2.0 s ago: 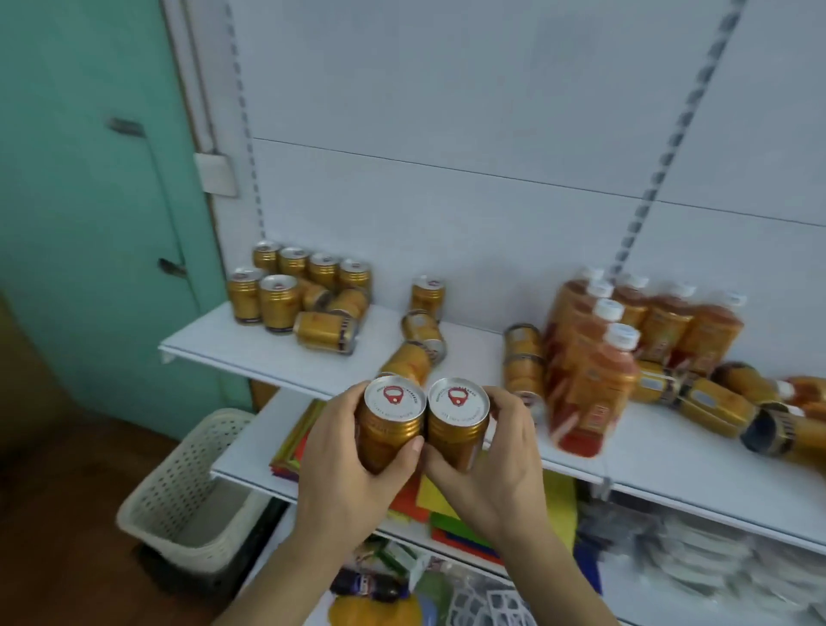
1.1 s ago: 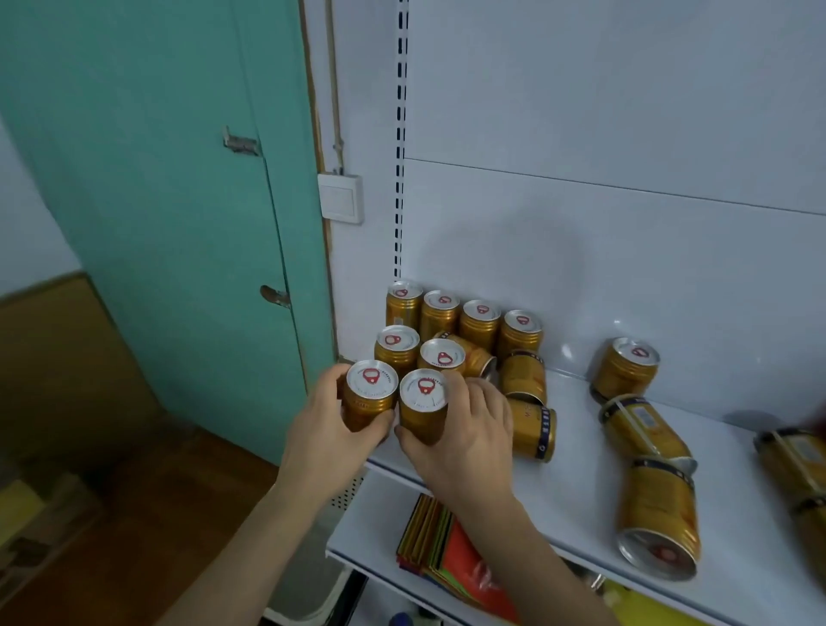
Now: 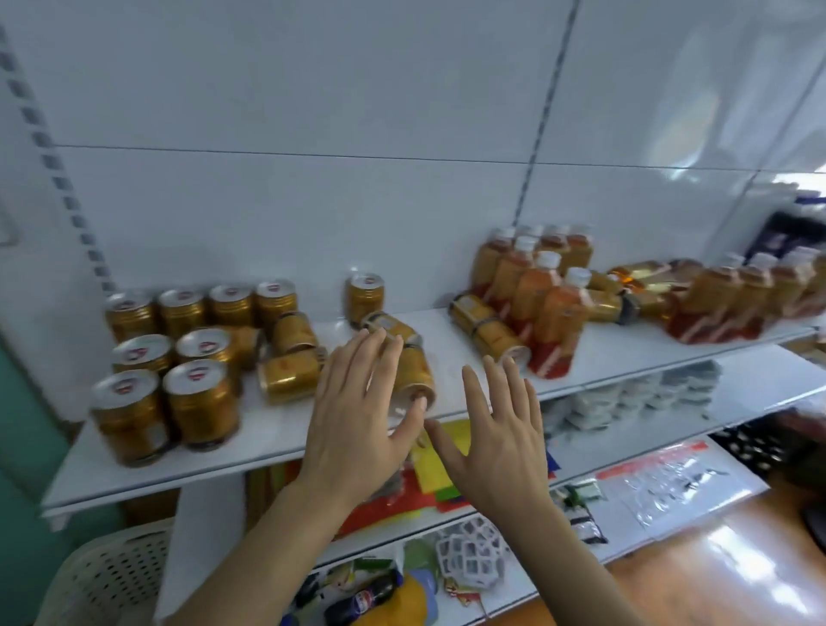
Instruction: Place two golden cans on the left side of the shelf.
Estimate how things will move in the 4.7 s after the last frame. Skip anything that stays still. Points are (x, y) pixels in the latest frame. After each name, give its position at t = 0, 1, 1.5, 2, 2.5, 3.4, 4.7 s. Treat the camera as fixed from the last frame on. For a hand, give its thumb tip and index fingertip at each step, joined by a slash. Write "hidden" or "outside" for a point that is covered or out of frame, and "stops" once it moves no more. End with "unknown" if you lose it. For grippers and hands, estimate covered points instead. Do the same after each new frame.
golden can: (611, 297) (611, 297) (573, 301) (576, 306) (594, 304) (647, 335) (301, 394)
golden can: (604, 306) (604, 306) (602, 303) (604, 299) (614, 309) (657, 325) (350, 372)
left hand: (418, 399)/(393, 344) (635, 331)/(615, 288) (564, 323)/(548, 286) (567, 328)/(547, 293) (591, 317)/(571, 279) (659, 335)/(601, 308) (325, 392)/(264, 354)
right hand: (432, 421)/(471, 375) (660, 342)/(678, 315) (608, 320)/(610, 285) (608, 315)/(604, 286) (607, 309)/(604, 281) (646, 342)/(639, 307) (338, 392)/(344, 353)

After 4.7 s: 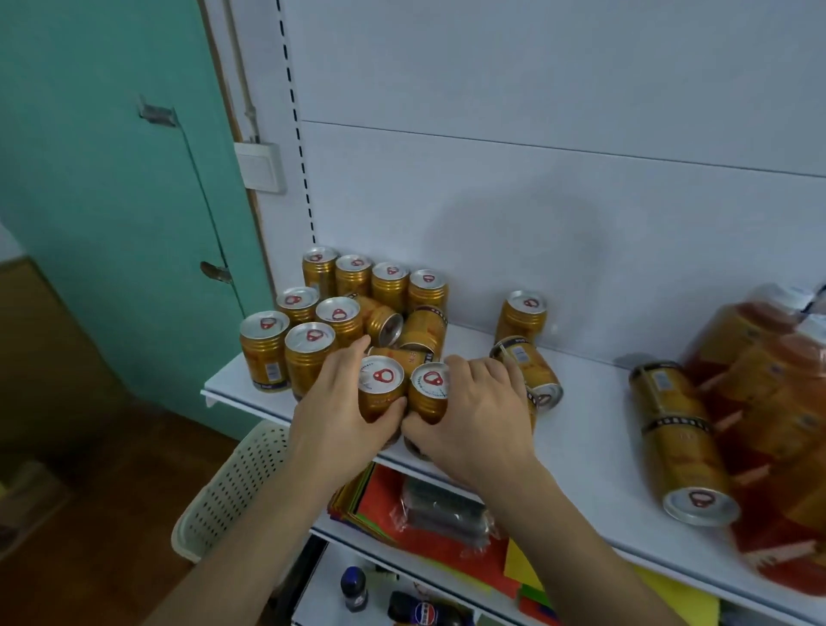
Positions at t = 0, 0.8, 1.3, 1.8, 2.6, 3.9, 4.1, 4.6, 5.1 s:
golden can: (431, 395) (445, 415) stops
golden can: outside outside outside outside outside outside outside outside (625, 550)
golden can: outside outside outside outside outside outside outside outside (719, 555)
left hand: (402, 402)/(363, 338) (473, 446)/(453, 366) outside outside outside outside outside outside (677, 597)/(598, 504)
right hand: (407, 410)/(445, 370) (493, 464)/(547, 416) outside outside outside outside outside outside (700, 602)/(718, 499)

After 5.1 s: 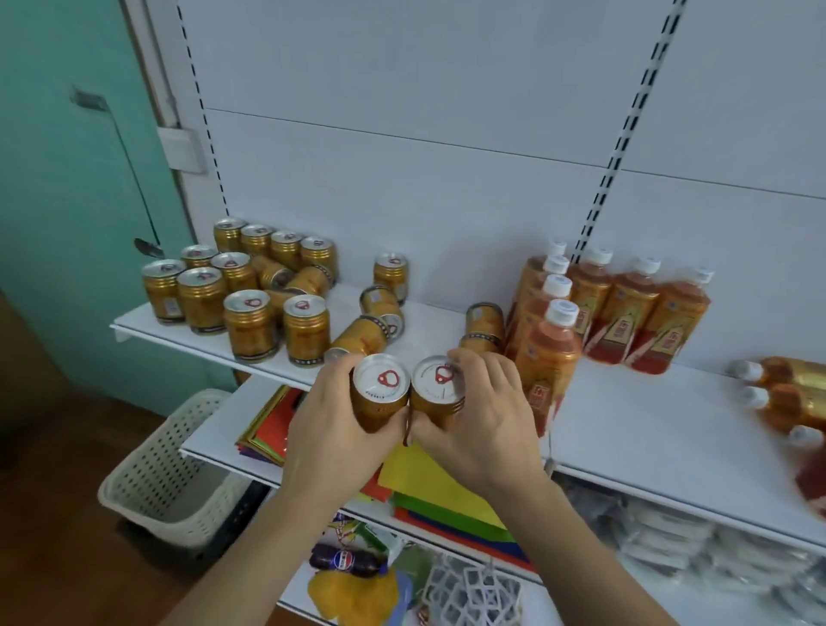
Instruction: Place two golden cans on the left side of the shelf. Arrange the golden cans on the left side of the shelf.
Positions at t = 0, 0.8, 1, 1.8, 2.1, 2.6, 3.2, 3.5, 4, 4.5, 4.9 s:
golden can: (381, 391) (397, 347) (399, 347) (388, 335) stops
golden can: (438, 390) (434, 334) (437, 333) (447, 330) stops
golden can: (270, 272) (270, 272) (270, 272) (270, 272) (270, 272) (270, 272) (274, 270) (272, 257) (267, 257) (261, 253) (255, 250)
left hand: (409, 417)/(369, 365) (414, 356)/(387, 328) (418, 357)/(392, 318) (242, 259)/(237, 237) (221, 242)/(216, 223) (234, 250)/(246, 243) (247, 256)/(254, 271) (251, 250)/(269, 255) (261, 250)/(259, 258) (278, 256)/(277, 244) (262, 314)/(272, 304)
right hand: (418, 416)/(451, 362) (428, 342)/(447, 309) (431, 345)/(451, 306) (268, 273)/(301, 240) (268, 266)/(286, 233) (269, 259)/(278, 255) (276, 291)/(291, 282) (268, 267)/(285, 241) (281, 259)/(289, 257) (308, 287)/(342, 280) (304, 291)/(329, 310)

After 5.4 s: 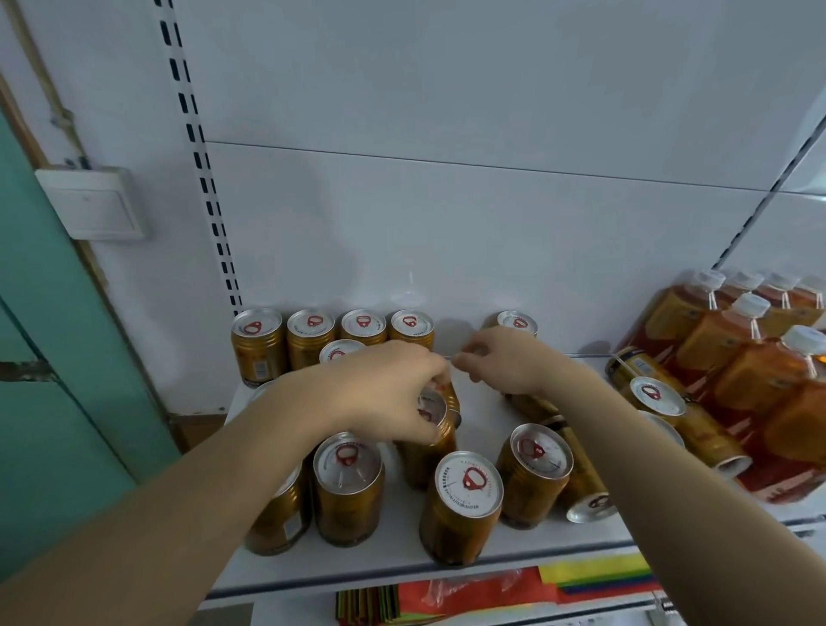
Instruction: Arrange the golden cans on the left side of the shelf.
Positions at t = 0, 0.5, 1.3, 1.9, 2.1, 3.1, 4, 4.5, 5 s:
golden can: (447, 400) (441, 405) (447, 376) (416, 377) stops
golden can: (425, 436) (409, 441) stops
golden can: (534, 407) (534, 407) (534, 407) (534, 407) (538, 392) (534, 373) (527, 366) stops
golden can: (581, 480) (581, 480) (581, 480) (581, 480) (581, 480) (577, 466) (577, 440) (583, 427) (583, 427)
golden can: (634, 368) (634, 368) (634, 368) (634, 368) (634, 368) (634, 368) (634, 368) (647, 385) (647, 397)
golden can: (712, 441) (712, 441) (712, 441) (712, 441) (712, 441) (712, 441) (712, 441) (689, 428) (733, 453)
left hand: (439, 431)/(446, 386) (431, 444)/(419, 404) (429, 444)/(421, 378) (456, 407)/(439, 350) (520, 429)/(507, 368) (591, 493)/(547, 431) (639, 380)/(610, 365) (664, 372)/(661, 361) (674, 374)/(667, 371)
right hand: (450, 357)/(464, 362) (454, 424)/(403, 384) (446, 398)/(434, 353) (498, 350)/(500, 328) (540, 387)/(559, 365) (504, 370)/(524, 353) (665, 347)/(630, 328) (688, 442)/(708, 432) (709, 459)/(764, 427)

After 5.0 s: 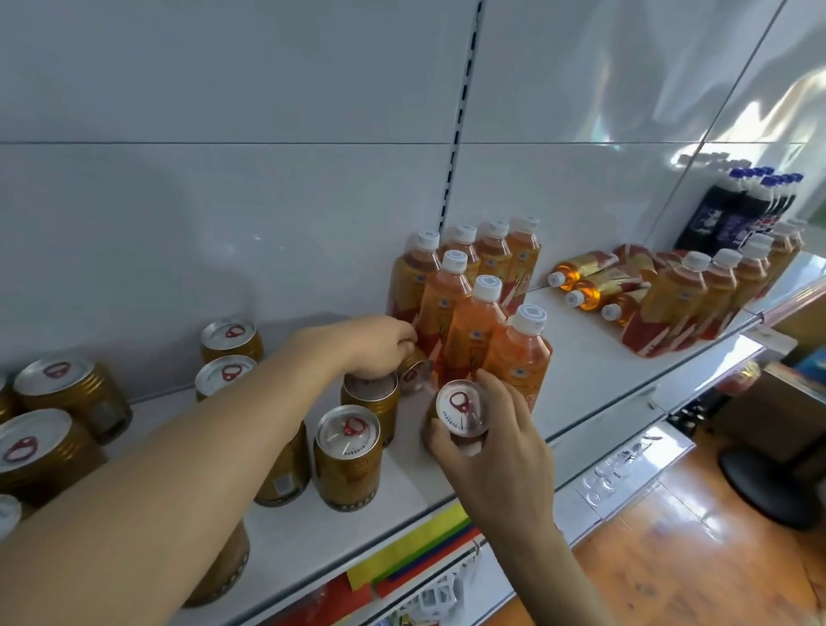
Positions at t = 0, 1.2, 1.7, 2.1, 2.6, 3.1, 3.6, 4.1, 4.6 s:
golden can: (410, 369) (382, 346) (392, 341) stops
golden can: (460, 413) (426, 399) (440, 397) stops
left hand: (413, 344)/(418, 340) (370, 322)/(379, 314) (249, 324)/(240, 296) outside outside outside outside outside outside
right hand: (432, 430)/(477, 381) (414, 419)/(447, 364) (300, 390)/(316, 339) (40, 476)/(64, 390) outside outside outside outside outside

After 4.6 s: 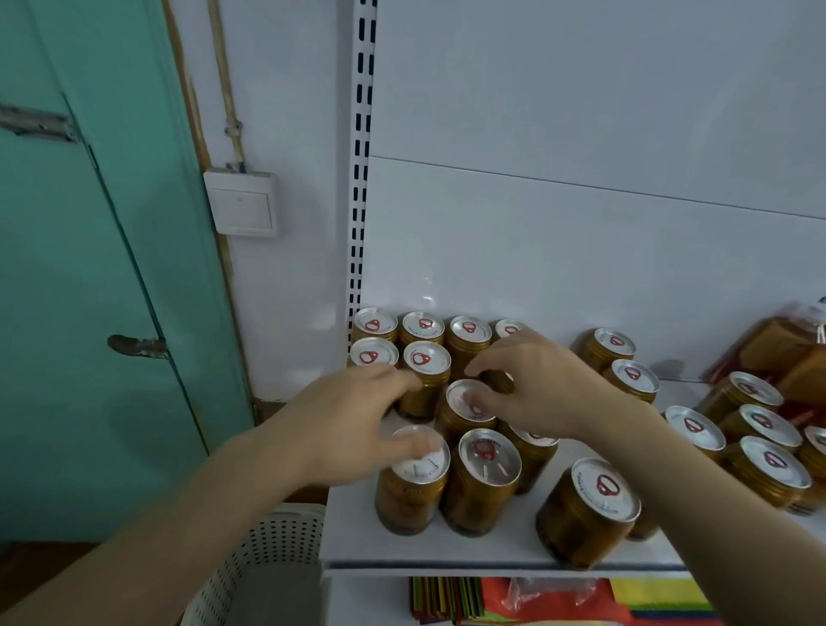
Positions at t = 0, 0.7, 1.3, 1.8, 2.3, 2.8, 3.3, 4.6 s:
golden can: (412, 481) (370, 424) (373, 422) (371, 410) stops
golden can: (481, 480) (481, 480) (481, 480) (493, 474) (386, 493) (365, 478) (368, 473) (357, 469)
golden can: (466, 409) (423, 426) (424, 423) (431, 406) stops
golden can: (530, 454) hidden hidden (528, 442) (453, 490) (430, 481) (428, 480) (417, 450)
left hand: (439, 439)/(428, 381) (388, 427)/(374, 367) (394, 427)/(376, 360) (518, 482)/(495, 427) (405, 504)/(379, 434) (385, 492)/(363, 412) (394, 504)/(359, 390) (584, 430)/(550, 397)
right hand: (464, 390)/(464, 375) (412, 426)/(427, 410) (445, 402)/(445, 366) (529, 443)/(527, 428) (454, 500)/(453, 461) (420, 490)/(432, 450) (425, 503)/(426, 413) (607, 419)/(573, 397)

